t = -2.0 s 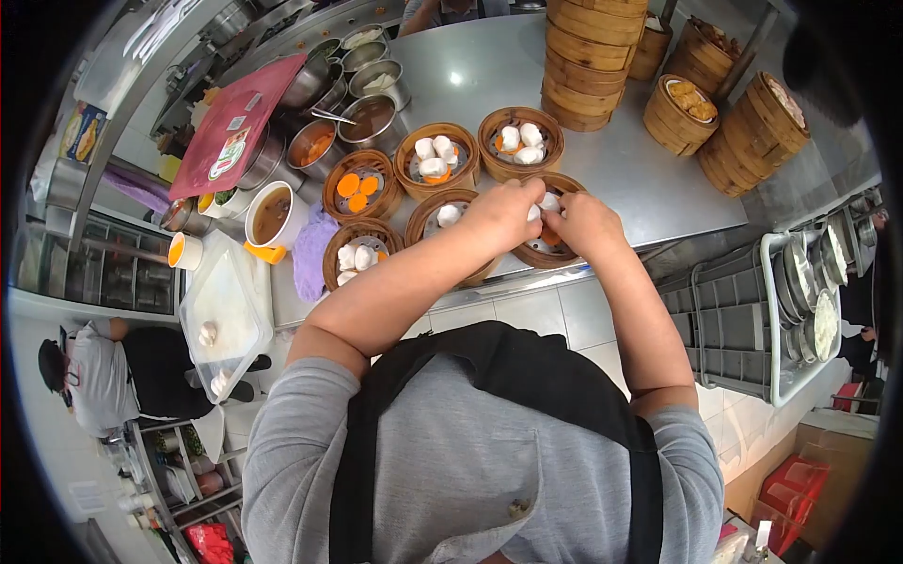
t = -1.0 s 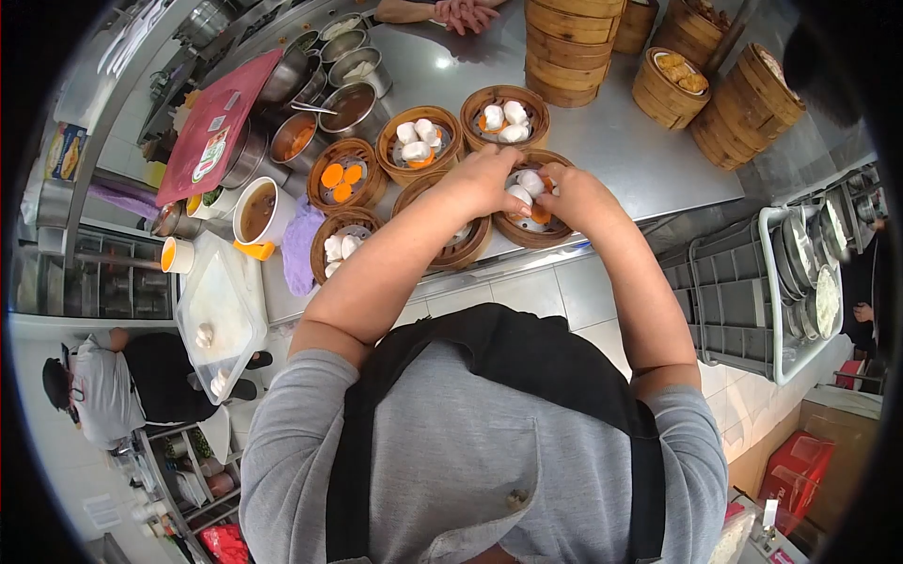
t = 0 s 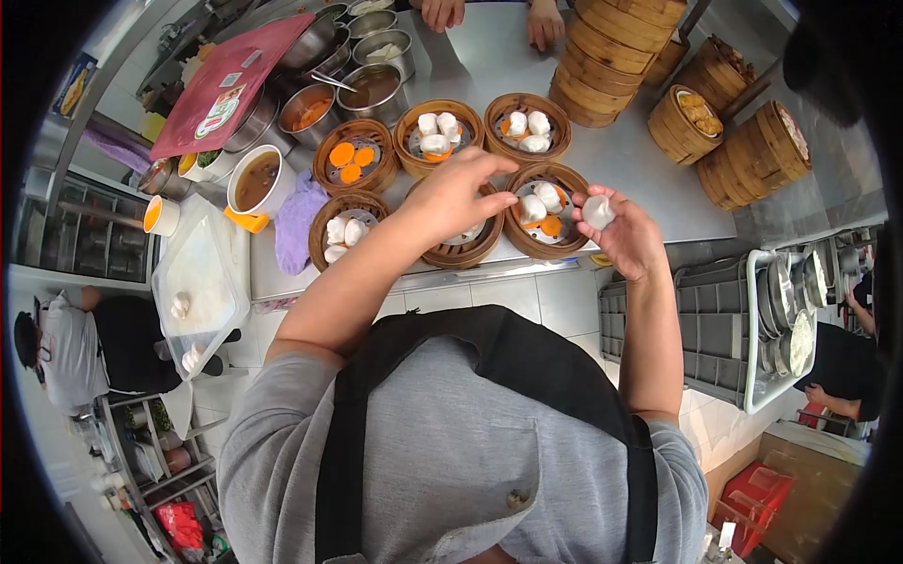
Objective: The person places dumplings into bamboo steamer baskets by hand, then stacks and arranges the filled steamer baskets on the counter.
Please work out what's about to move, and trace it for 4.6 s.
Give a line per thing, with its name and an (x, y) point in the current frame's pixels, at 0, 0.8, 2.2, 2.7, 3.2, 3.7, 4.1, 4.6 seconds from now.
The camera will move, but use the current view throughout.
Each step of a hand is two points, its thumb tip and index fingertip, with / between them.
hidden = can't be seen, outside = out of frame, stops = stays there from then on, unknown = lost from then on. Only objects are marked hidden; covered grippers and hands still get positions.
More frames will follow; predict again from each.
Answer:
white dumpling: (598, 211) (560, 219) hidden hidden hidden hidden hidden hidden
white dumpling: (179, 310) (179, 310) (179, 310) (190, 303) (199, 299) (186, 292) stops
white dumpling: (182, 299) (182, 299) (182, 299) (194, 298) (198, 297) (203, 278) (202, 269) (202, 269)
white dumpling: (188, 364) (188, 364) (188, 364) (188, 364) (188, 364) (188, 364) (188, 358) (193, 321)
white dumpling: (193, 357) (193, 357) (193, 357) (193, 357) (193, 357) (193, 357) (193, 354) (200, 317)
left hand: (509, 201)/(511, 167) (337, 230)/(337, 207) (192, 304)/(182, 289) (192, 312)/(184, 293) (198, 311)/(192, 293) (188, 305)/(179, 283) (189, 364)/(183, 345) (200, 326)/(192, 307)
right hand: (610, 191)/(594, 185) (552, 224)/(564, 203) (369, 208)/(363, 196) (190, 306)/(176, 291) (200, 306)/(192, 289) (205, 286)/(193, 271) (198, 359)/(194, 345) (203, 325)/(194, 309)

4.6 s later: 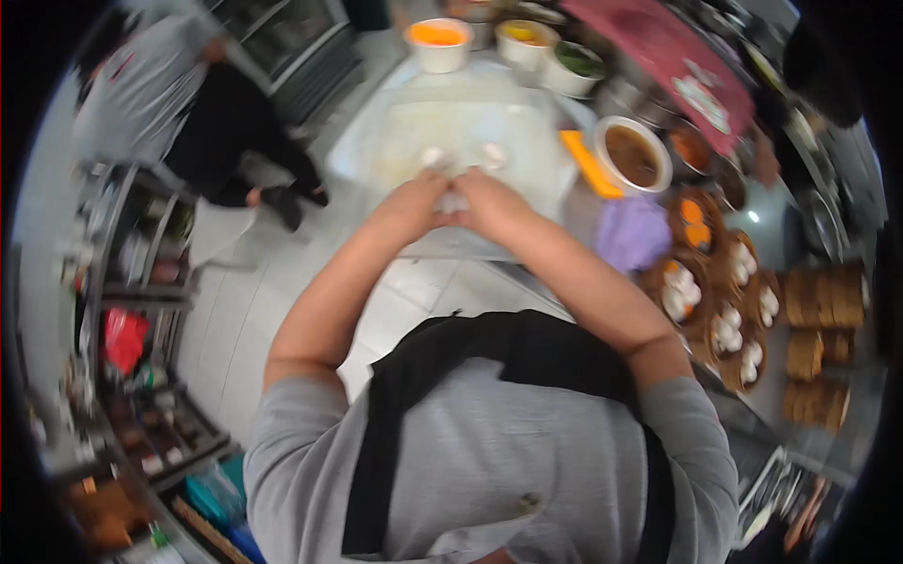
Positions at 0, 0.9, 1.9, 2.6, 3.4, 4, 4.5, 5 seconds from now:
white dumpling: (444, 202) (451, 203) (453, 195) (481, 179) (683, 224) (693, 232) (688, 227) (688, 227)
white dumpling: (454, 203) hidden (483, 191) (539, 199) (709, 236) (737, 240) (719, 233) (710, 224)
white dumpling: hidden hidden hidden (533, 167) (679, 215) (739, 245) (728, 241) (717, 238)
left hand: (449, 214)/(452, 183) (462, 216)/(464, 189) (457, 207)/(453, 180) (511, 190)/(489, 161) (703, 214)/(708, 203) (694, 240)/(716, 226) (691, 234)/(704, 218) (691, 238)/(704, 211)
right hand: (452, 216)/(449, 187) (472, 217)/(471, 191) (509, 203)/(505, 185) (540, 179)/(536, 159) (707, 241)/(713, 222) (742, 227)/(739, 221) (720, 222)/(721, 227) (707, 218)/(710, 220)

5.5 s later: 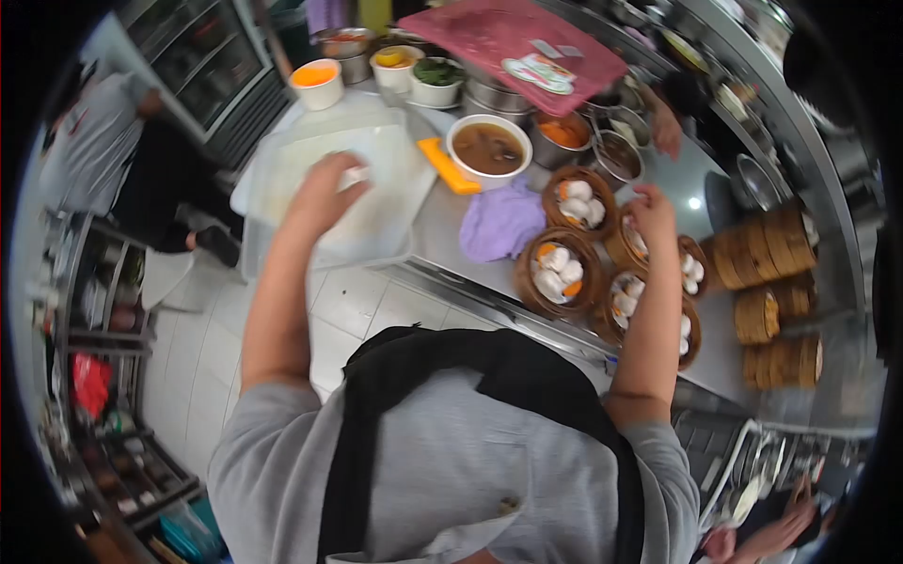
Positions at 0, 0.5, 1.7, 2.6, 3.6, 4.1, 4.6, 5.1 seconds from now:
white dumpling: (595, 211) (601, 213) (626, 195) (627, 208) (595, 205) stops
left hand: (365, 182)/(360, 164) (344, 228)/(339, 209) (342, 233)/(336, 213) (344, 235)/(339, 215) (344, 214)/(343, 197) (494, 289)/(507, 277) (615, 351)/(613, 308) (603, 338)/(600, 297)
right hand: (632, 198)/(633, 187) (600, 214)/(603, 195) (634, 201)/(625, 175) (641, 194)/(625, 187) (605, 189)/(610, 186) (714, 323)/(716, 324) (698, 337)/(699, 330) (721, 343)/(721, 334)

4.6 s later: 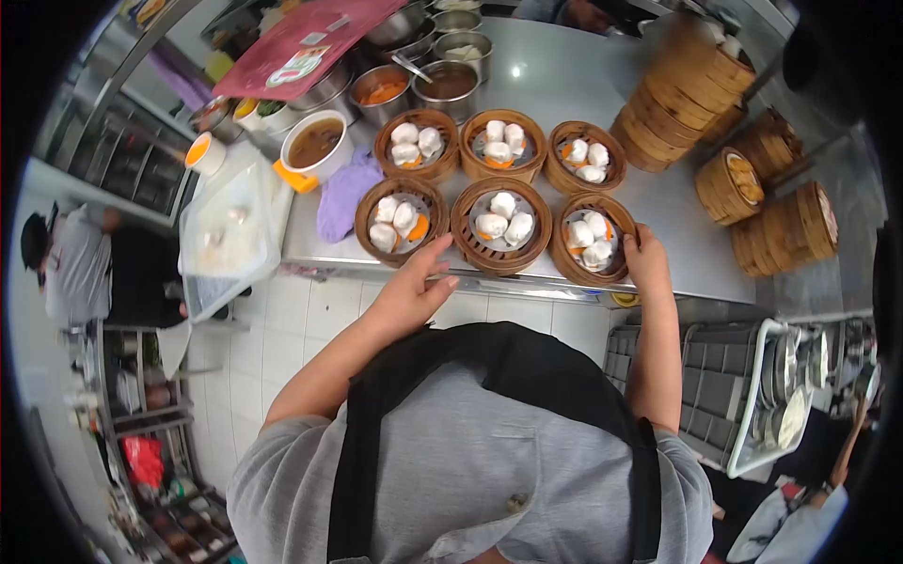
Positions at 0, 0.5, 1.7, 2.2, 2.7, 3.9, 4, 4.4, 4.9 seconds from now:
bamboo steamer basket: (593, 240) (620, 243) (523, 221) (538, 223) (554, 236) stops
bamboo steamer basket: (586, 158) (586, 158) (586, 158) (586, 158) (585, 156) (563, 207) (566, 207) stops
left hand: (455, 281)/(447, 234) (461, 270)/(449, 228) (485, 245)/(473, 227) (495, 239)/(486, 233) (510, 238)/(501, 229) (494, 227)/(481, 193) (520, 223)/(500, 193) (520, 239)/(491, 198) (432, 283)/(390, 276)
right hand: (630, 231)/(634, 223) (666, 229)/(665, 219) (556, 181)/(555, 168) (576, 201)/(576, 187) (612, 160)/(615, 159) (612, 188)/(605, 172) (614, 188)/(609, 171) (618, 148)/(609, 162) (525, 127)/(527, 134)

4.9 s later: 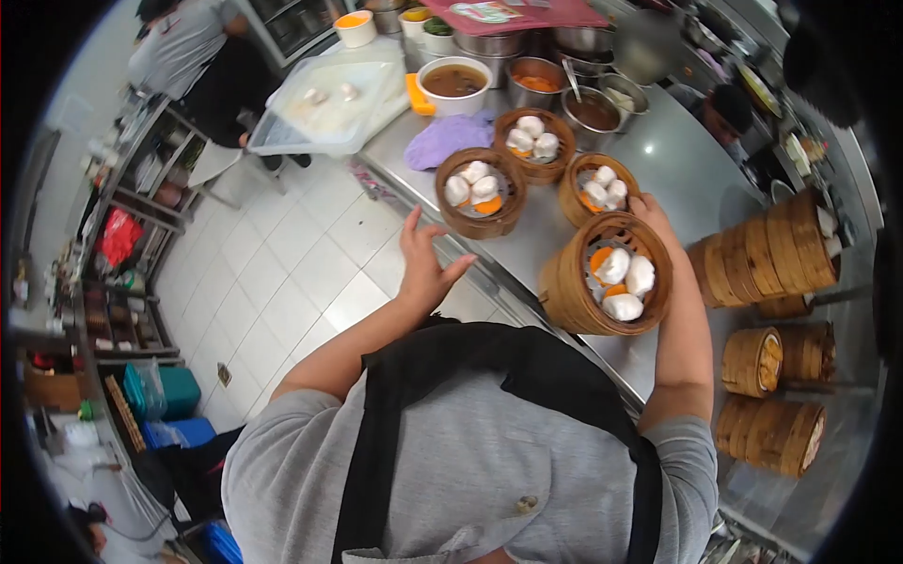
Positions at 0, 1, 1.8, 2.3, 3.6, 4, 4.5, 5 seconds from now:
bamboo steamer basket: (598, 189) (647, 265) (645, 288) stops
bamboo steamer basket: (478, 192) (471, 196) (683, 256) (677, 267) (677, 267) (677, 267) (677, 267) (685, 287)
bamboo steamer basket: (533, 144) (533, 144) (533, 144) (534, 144) (682, 158) (719, 230) (725, 239) (732, 249)
white dumpling: (519, 141) (519, 141) (519, 141) (520, 139) (645, 92) (704, 184) (709, 195) (709, 195)
white dumpling: (531, 127) (531, 127) (531, 127) (531, 126) (693, 87) (737, 186) (740, 199) (740, 199)
white dumpling: (546, 145) (546, 145) (546, 145) (546, 147) (697, 145) (732, 240) (735, 254) (735, 254)
left hand: (471, 256)/(441, 225) (462, 247)/(451, 217) (631, 307)/(657, 257) (540, 179)/(523, 134) (609, 196)/(629, 129) (656, 264)/(683, 212) (655, 290)/(659, 134) (664, 315)/(652, 160)
right hand: (630, 192)/(627, 199) (704, 277)/(699, 274) (737, 293)/(709, 264) (714, 319)/(714, 284) (656, 322)/(657, 314) (654, 322)/(657, 315) (717, 315)/(716, 284) (729, 341)/(765, 270)

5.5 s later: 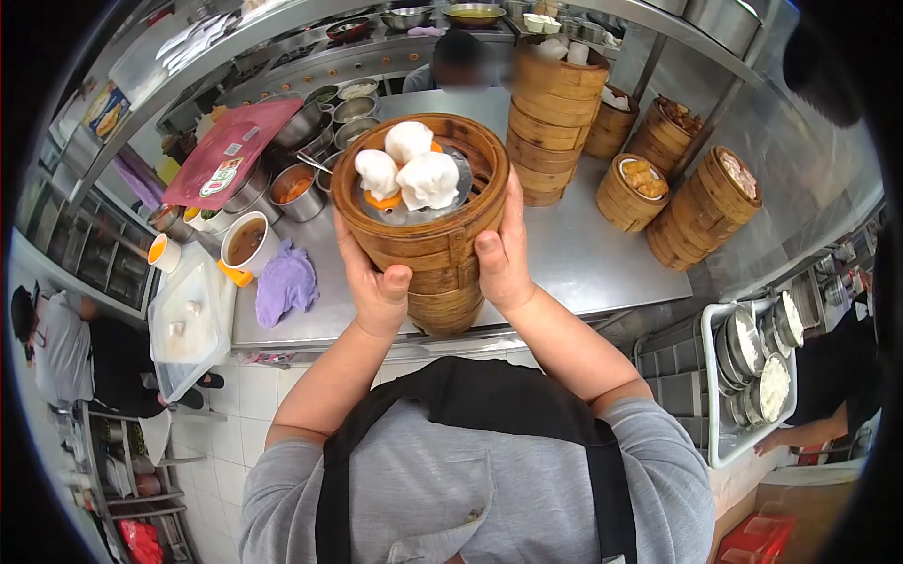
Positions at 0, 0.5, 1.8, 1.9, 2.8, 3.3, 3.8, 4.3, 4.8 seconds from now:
bamboo steamer basket: (443, 316) (440, 307) (472, 174) (468, 171) hidden hidden hidden hidden hidden
bamboo steamer basket: (444, 330) (445, 323) (470, 199) (467, 195) hidden hidden hidden hidden hidden
bamboo steamer basket: (440, 299) (438, 289) (465, 155) (462, 154) hidden hidden hidden hidden hidden
bamboo steamer basket: (436, 278) (436, 267) (458, 134) (456, 132) hidden hidden hidden hidden hidden
bamboo steamer basket: (430, 247) (437, 237) (447, 114) (447, 110) hidden hidden hidden hidden hidden
bamboo steamer basket: (420, 180) (430, 179) (439, 76) (440, 73) hidden hidden hidden hidden hidden
tall stack of bamboo steamers: (552, 120) (552, 120) (547, 119) (549, 120) (493, 131) stops
short stack of bamboo steamers: (610, 123) (610, 123) (610, 123) (610, 123) (610, 123) (602, 117) (588, 123) (575, 154) (584, 152)
white dumpling: (377, 172) (391, 171) (407, 66) (409, 64) hidden hidden hidden hidden hidden
white dumpling: (409, 141) (422, 141) (430, 52) (433, 50) hidden hidden hidden hidden hidden
white dumpling: (429, 180) (446, 182) (438, 71) (439, 69) hidden hidden hidden hidden hidden
left hand: (403, 276)/(344, 184) (372, 288)/(375, 278) (416, 133)/(429, 146) (414, 131)/(427, 146) unknown
right hand: (484, 237)/(500, 149) (530, 266)/(485, 237) (585, 126)/(558, 130) (589, 130)/(558, 136) (597, 100)/(586, 111) (595, 68)/(611, 80) (576, 80)/(587, 84) (550, 129)/(563, 119) (567, 69)/(571, 37)

